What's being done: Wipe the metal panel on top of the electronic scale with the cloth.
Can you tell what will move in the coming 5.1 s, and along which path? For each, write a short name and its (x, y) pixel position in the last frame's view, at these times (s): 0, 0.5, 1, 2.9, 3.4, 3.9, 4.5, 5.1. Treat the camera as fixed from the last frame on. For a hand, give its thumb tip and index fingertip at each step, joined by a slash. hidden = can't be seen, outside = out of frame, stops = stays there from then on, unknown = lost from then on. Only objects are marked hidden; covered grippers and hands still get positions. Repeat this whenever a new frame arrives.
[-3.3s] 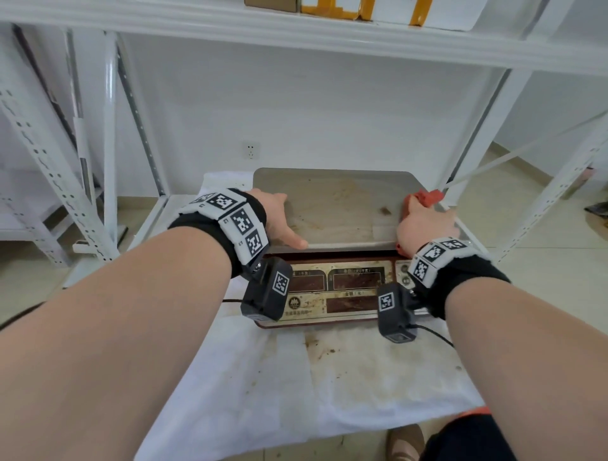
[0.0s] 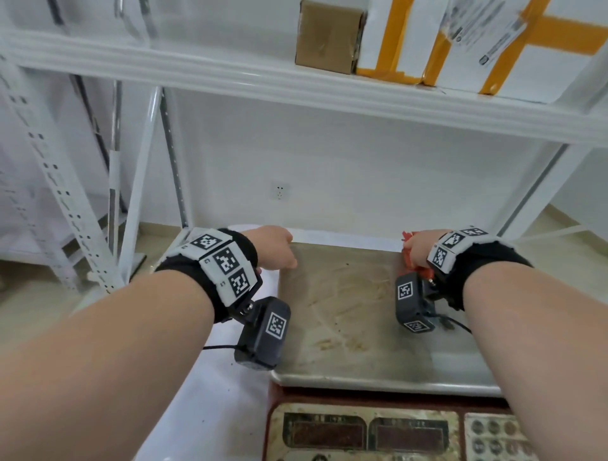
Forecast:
orange-red cloth: hidden (368, 246) (369, 248) hidden hidden (557, 360) (458, 347) (481, 348)
left hand: (290, 260)/(286, 245) (289, 254)/(285, 245) (292, 255)/(287, 240) (348, 268)/(337, 254) (370, 316)/(360, 294) (366, 338)/(362, 308) (376, 357)/(389, 332) (374, 376)/(391, 382)

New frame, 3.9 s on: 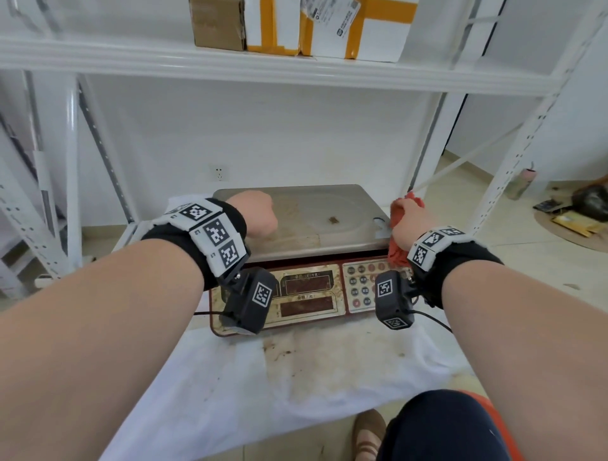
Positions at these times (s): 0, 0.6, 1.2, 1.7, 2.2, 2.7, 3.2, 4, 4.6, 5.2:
orange-red cloth: (399, 223) (334, 223) (347, 221) (329, 222) (326, 223) (329, 221) (344, 218) (340, 218) (315, 223) (348, 222)
left hand: (265, 219)/(266, 209) (274, 231)/(286, 220) (274, 242)/(288, 246) (272, 246)/(288, 250) (273, 255)/(284, 256) (272, 252)/(285, 251) stops
right hand: (395, 225)/(394, 215) (347, 239)/(323, 221) (360, 238)/(340, 219) (336, 240)/(319, 219) (328, 241)/(317, 218) (331, 236)/(320, 217) (345, 237)/(334, 222) (345, 235)/(331, 217) (324, 238)/(308, 218) (347, 237)/(341, 215)

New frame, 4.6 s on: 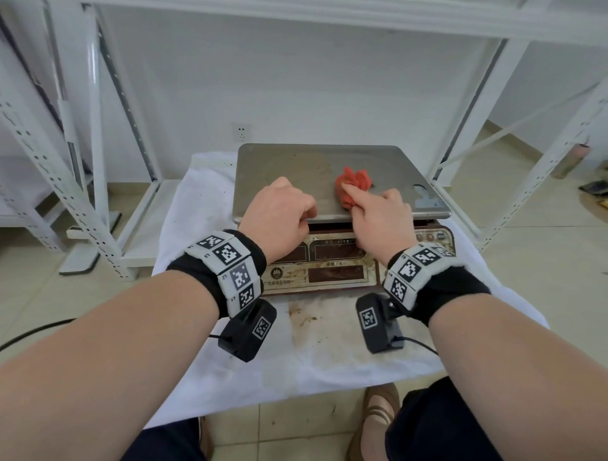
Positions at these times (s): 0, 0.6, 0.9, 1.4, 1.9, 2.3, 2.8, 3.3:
orange-red cloth: (351, 185) (388, 185) (355, 187) (376, 188) (373, 187) (362, 183) (351, 191) (346, 199)
left hand: (303, 217)/(314, 216) (302, 216)/(313, 214) (304, 218)/(313, 215) (302, 213)/(314, 212) (298, 215)/(313, 210) (296, 212)/(315, 208) (300, 208)/(317, 202) (324, 190)/(332, 175)
right hand: (360, 201)/(343, 179) (386, 202)/(380, 178) (356, 209)/(347, 186) (376, 211)/(366, 188) (373, 205)/(363, 183) (366, 204)/(352, 186) (357, 200)/(338, 175) (329, 194)/(340, 147)

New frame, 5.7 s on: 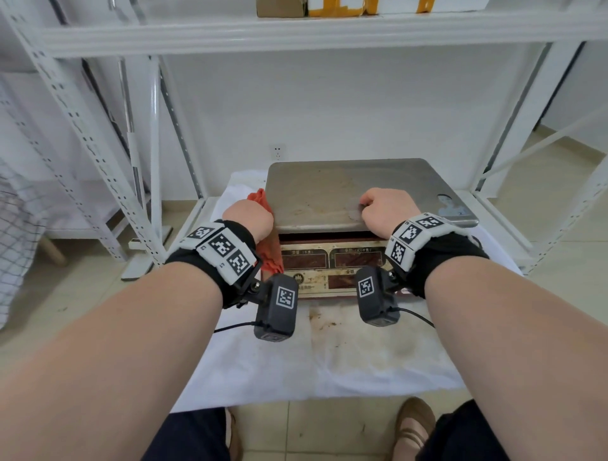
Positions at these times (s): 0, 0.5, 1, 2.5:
orange-red cloth: hidden hidden (337, 262) (277, 192)

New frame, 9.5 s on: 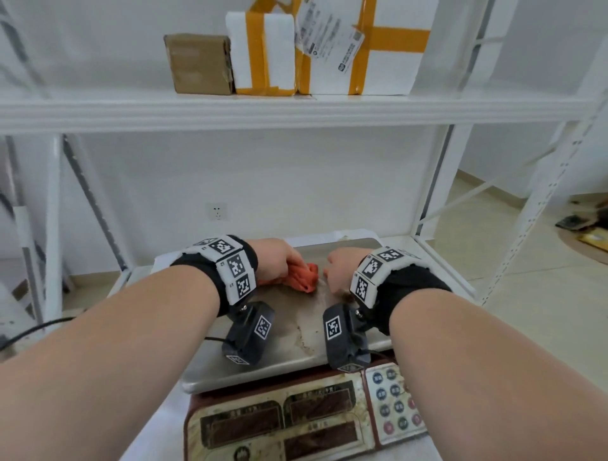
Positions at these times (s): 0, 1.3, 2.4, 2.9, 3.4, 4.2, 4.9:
orange-red cloth: (297, 277) (289, 290) (266, 297) (235, 296) (290, 292) (301, 308) (313, 334)
left hand: (282, 273)/(305, 275) (286, 290)/(290, 289) (251, 300)/(273, 296) (237, 301)/(234, 294) (287, 296)/(288, 281) (295, 313)/(291, 306) (305, 339)/(318, 329)
right hand: (326, 278)/(330, 268) (323, 291)/(323, 275) (338, 287)/(327, 255) (351, 308)/(345, 300) (343, 313)/(337, 305) (354, 317)/(336, 307) (352, 323)/(335, 316)

